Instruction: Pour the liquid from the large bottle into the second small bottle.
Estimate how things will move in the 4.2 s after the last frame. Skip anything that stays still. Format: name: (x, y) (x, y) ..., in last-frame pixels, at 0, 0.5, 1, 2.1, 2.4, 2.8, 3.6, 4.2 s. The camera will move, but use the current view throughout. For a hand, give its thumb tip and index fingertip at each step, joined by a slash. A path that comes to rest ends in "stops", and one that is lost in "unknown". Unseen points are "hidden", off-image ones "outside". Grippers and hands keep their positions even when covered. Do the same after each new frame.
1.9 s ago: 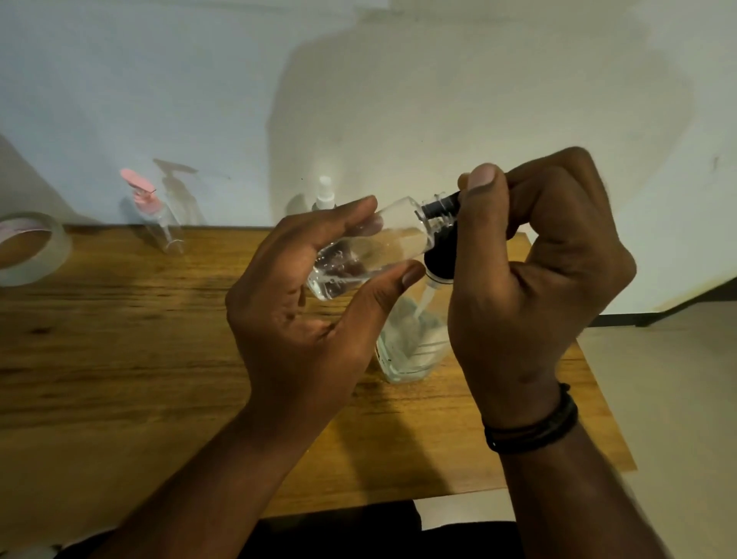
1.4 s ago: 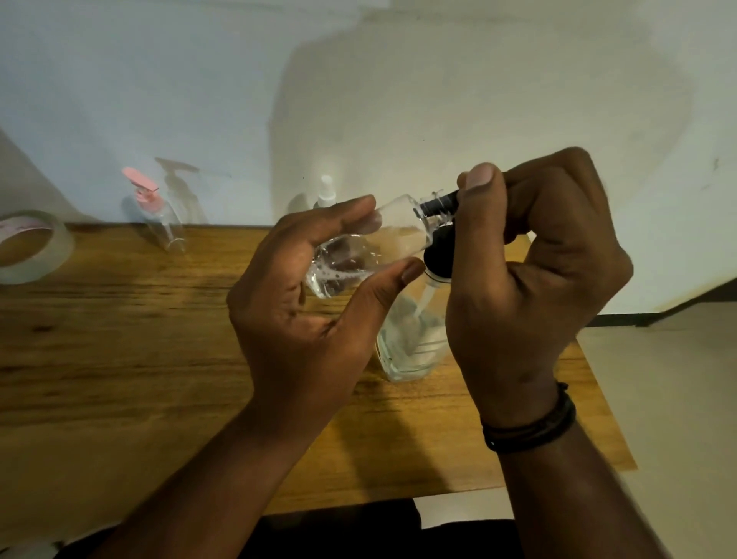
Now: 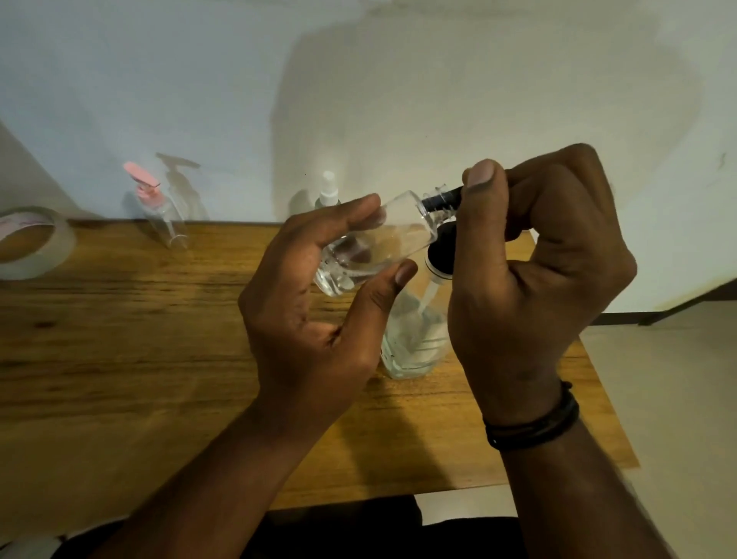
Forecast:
right hand: (501, 172)/(470, 223) (513, 167)/(504, 212) (505, 170)/(469, 223) (504, 172)/(482, 214) (490, 182)/(459, 233) (495, 176)/(465, 222) (490, 182)/(461, 235) (489, 181)/(463, 234)

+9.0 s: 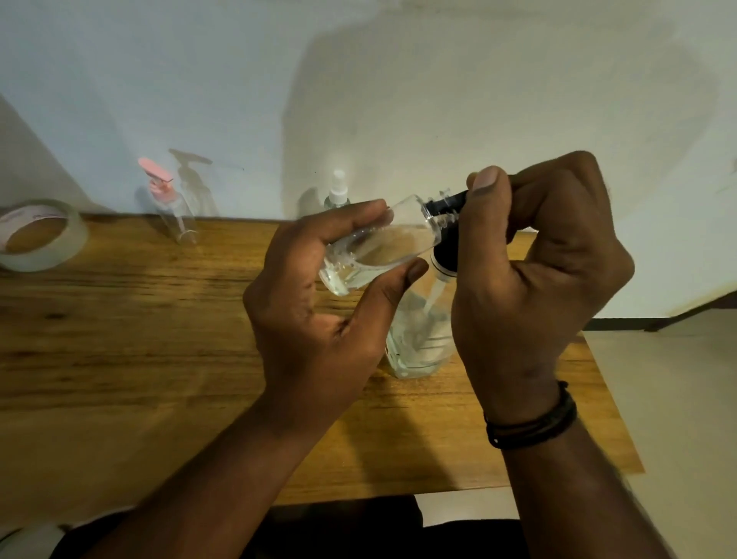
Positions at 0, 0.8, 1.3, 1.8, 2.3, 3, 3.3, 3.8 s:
right hand: (505, 179)/(473, 229) (504, 169)/(480, 223) (500, 174)/(477, 224) (501, 174)/(476, 229) (492, 183)/(467, 237) (500, 176)/(475, 234) (498, 171)/(486, 217) (501, 167)/(492, 212)

